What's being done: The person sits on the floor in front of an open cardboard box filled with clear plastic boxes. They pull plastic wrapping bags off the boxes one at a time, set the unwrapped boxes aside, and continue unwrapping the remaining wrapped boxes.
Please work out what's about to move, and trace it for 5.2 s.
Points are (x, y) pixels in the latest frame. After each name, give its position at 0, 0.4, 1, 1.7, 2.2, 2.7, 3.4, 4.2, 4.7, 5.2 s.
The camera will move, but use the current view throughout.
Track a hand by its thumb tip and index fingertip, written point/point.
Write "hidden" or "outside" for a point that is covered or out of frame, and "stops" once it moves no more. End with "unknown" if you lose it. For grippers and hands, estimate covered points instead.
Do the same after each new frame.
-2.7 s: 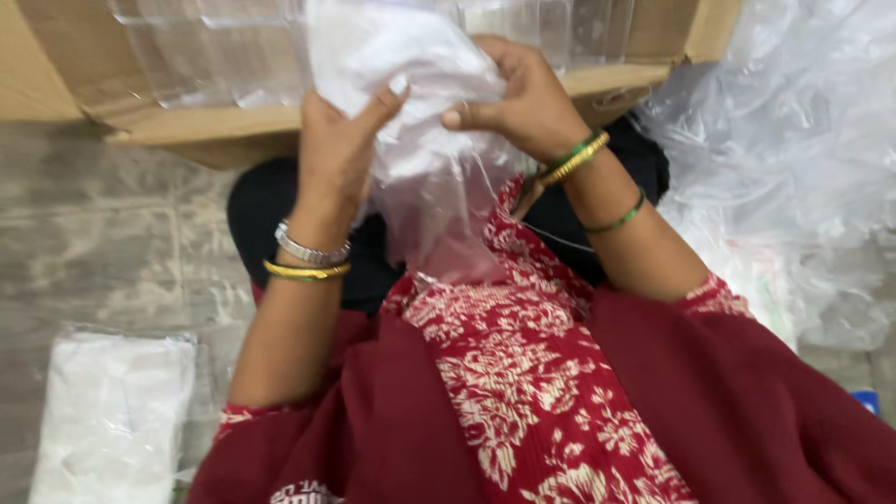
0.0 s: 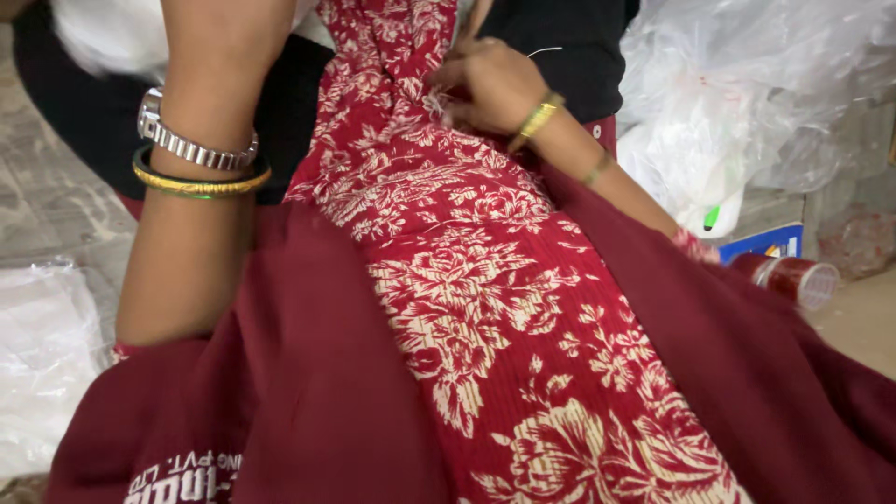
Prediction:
bunch of thin plastic bags: hidden (144, 4) outside outside outside (121, 12) outside outside outside outside
clear plastic box: hidden hidden hidden hidden hidden hidden hidden hidden outside (567, 8)

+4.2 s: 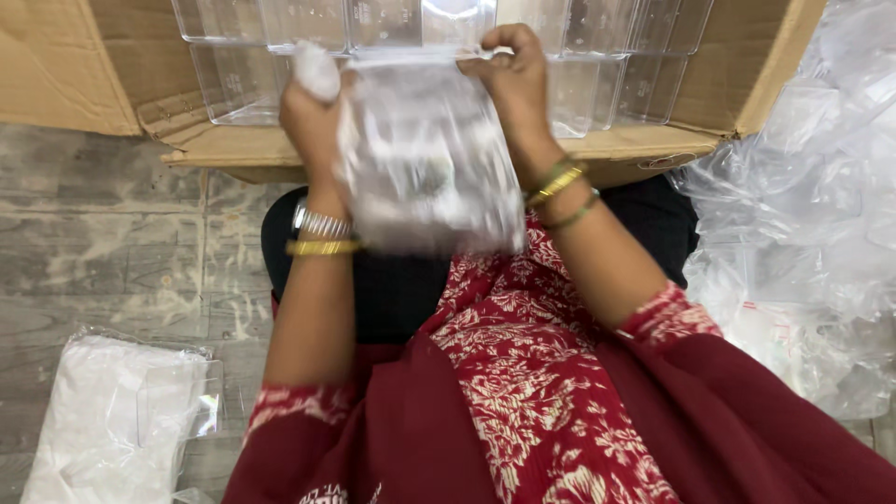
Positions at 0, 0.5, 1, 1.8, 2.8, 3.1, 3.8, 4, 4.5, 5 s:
bunch of thin plastic bags: (319, 77) (492, 284) (618, 292) (670, 266) (628, 232) (672, 235) (621, 166) (621, 156) (674, 224) (678, 254)
clear plastic bag: (427, 154) (532, 174) (730, 299) hidden hidden hidden hidden hidden hidden hidden
clear plastic bag: hidden hidden hidden hidden (696, 283) (757, 320) (645, 206) (662, 218) (717, 335) outside
clear plastic box: hidden (563, 214) (735, 310) hidden hidden hidden hidden hidden hidden hidden
clear plastic box: hidden hidden hidden hidden hidden hidden hidden (672, 212) (732, 352) outside
left hand: (356, 83)/(341, 79) (483, 194)/(482, 192) (673, 261)/(649, 258) (696, 230)/(686, 214) (666, 220)/(647, 208) (708, 229)/(695, 237) (640, 174)/(631, 152) (664, 165)/(653, 157) (708, 225)/(694, 221) (699, 200)/(695, 182)
right hand: (470, 65)/(482, 52) (555, 183)/(538, 174) (768, 298)/(761, 278) (839, 210)/(854, 209) (754, 248)/(753, 240) (860, 240)/(839, 249) (694, 161)/(686, 136) (739, 175)/(745, 144) (757, 313)/(726, 287) outside

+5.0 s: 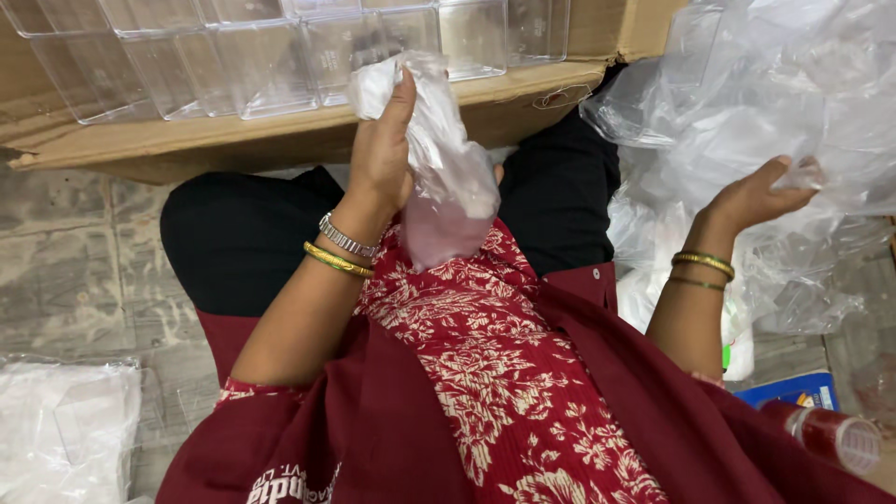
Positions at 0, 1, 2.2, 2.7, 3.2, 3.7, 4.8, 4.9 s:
bunch of thin plastic bags: (427, 154) (361, 138) (301, 83) (363, 129) (371, 170) (377, 180) (249, 160) (262, 152)
clear plastic bag: hidden (429, 174) (390, 129) (473, 202) (656, 128) hidden hidden hidden
clear plastic box: hidden hidden hidden (482, 209) (669, 132) hidden hidden hidden
left hand: (411, 84)/(426, 70) (392, 122)/(374, 105) (326, 68)/(324, 68) (397, 116)/(401, 133) (394, 146)/(385, 134) (392, 153)/(387, 144) (285, 124)/(300, 131) (291, 132)/(317, 134)
right hand: (799, 146)/(828, 148) (461, 115)/(467, 108) (426, 81)/(406, 41) (471, 136)/(437, 126) (679, 147)/(704, 134) (771, 98)/(813, 111) (372, 116)/(369, 131) (371, 70)/(368, 103)

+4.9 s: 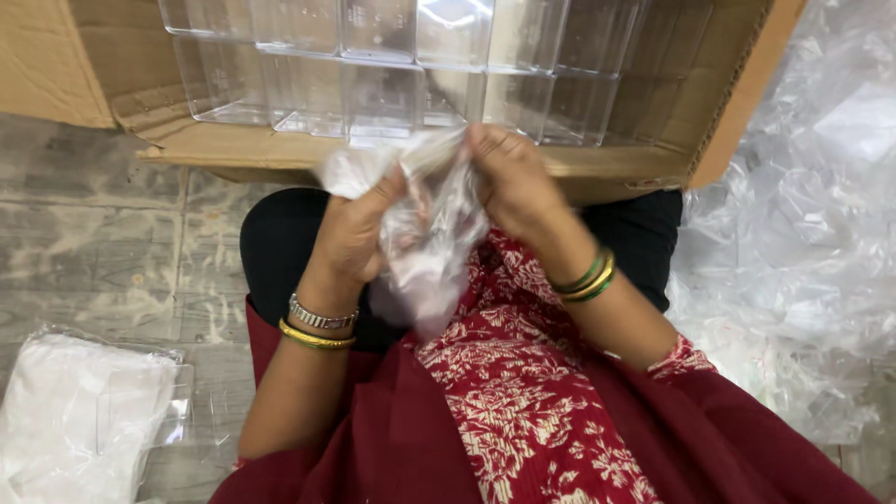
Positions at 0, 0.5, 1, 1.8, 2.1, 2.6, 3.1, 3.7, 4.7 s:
bunch of thin plastic bags: (357, 175) (306, 74) (401, 169) (448, 202) (425, 205) (388, 220) (391, 221) (224, 94) (181, 36)
large open cardboard box: (413, 84) (413, 84) (413, 84) (413, 84) (413, 84) (429, 51) (407, 30) (431, 24) (431, 24)
clear plastic bag: (431, 231) (365, 154) (484, 215) (725, 231) hidden hidden hidden hidden hidden
clear plastic box: hidden hidden (495, 193) (723, 235) hidden hidden hidden hidden hidden
left hand: (390, 163)/(408, 167) (348, 77)/(346, 89) (444, 150)/(450, 153) (457, 157)/(467, 152) (436, 166)/(434, 157) (374, 181)/(379, 151) (385, 186)/(389, 156) outside outside
right hand: (471, 122)/(460, 149) (423, 79)/(417, 58) (500, 147)/(459, 135) (734, 256)/(759, 256) (655, 205)/(680, 200) (769, 120)/(822, 140) (697, 113)/(669, 116) outside outside

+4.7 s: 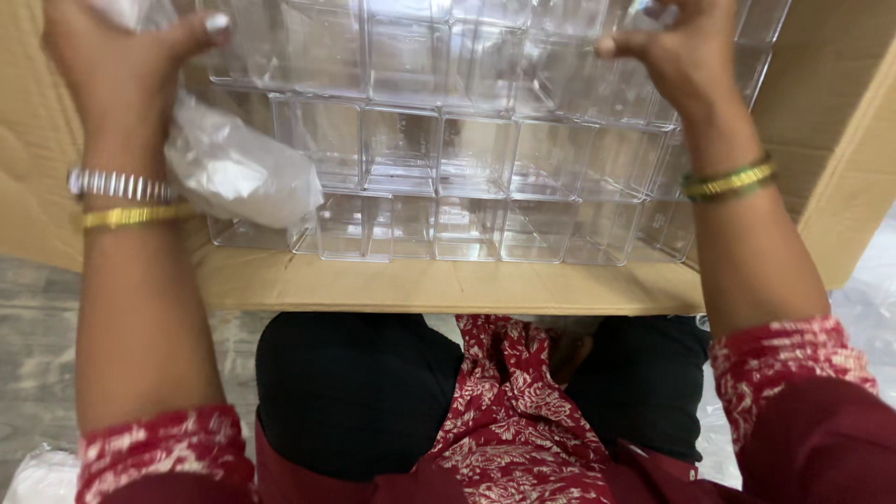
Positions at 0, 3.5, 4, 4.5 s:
bunch of thin plastic bags: (224, 154) (291, 340) (387, 373) (465, 325)
left hand: (220, 50)/(164, 15) (295, 318)/(268, 305) (376, 334)/(385, 317) (468, 277)/(448, 245)

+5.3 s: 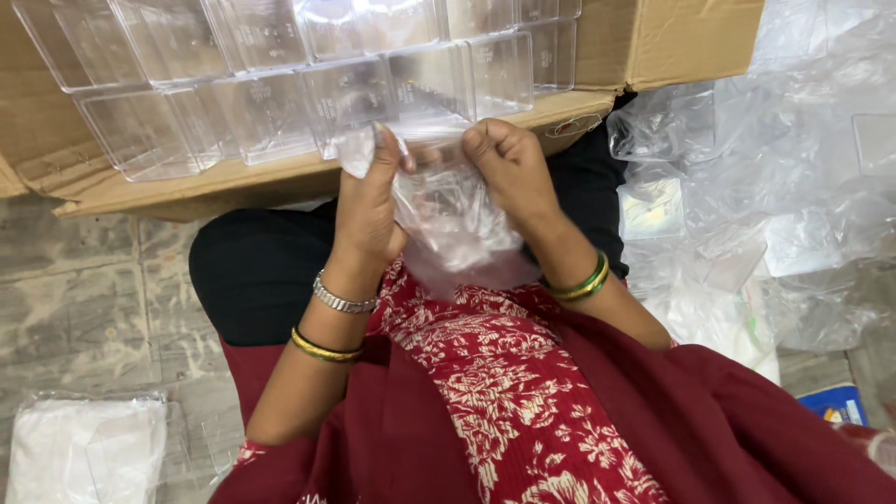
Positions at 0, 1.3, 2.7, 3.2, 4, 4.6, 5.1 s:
bunch of thin plastic bags: (367, 157) (452, 190) (326, 164) (301, 165) (280, 102) (426, 202) (421, 218)
clear plastic bag: (451, 210) (526, 260) hidden hidden hidden hidden hidden
clear plastic bag: hidden hidden (413, 198) (399, 203) (367, 166) (512, 263) (670, 244)
clear plastic box: hidden hidden hidden hidden hidden (526, 270) (673, 252)
left hand: (379, 131)/(394, 140) (477, 179)/(474, 185) (375, 150)/(363, 139) (337, 144)/(351, 137) (328, 80)/(339, 89) (455, 190)/(448, 194) (452, 193)/(432, 200)
right hand: (465, 124)/(459, 149) (512, 249)/(477, 216) (455, 155)/(468, 139) (430, 138)/(434, 175) (429, 64)/(423, 63) (537, 246)/(513, 219) (638, 263)/(711, 269)

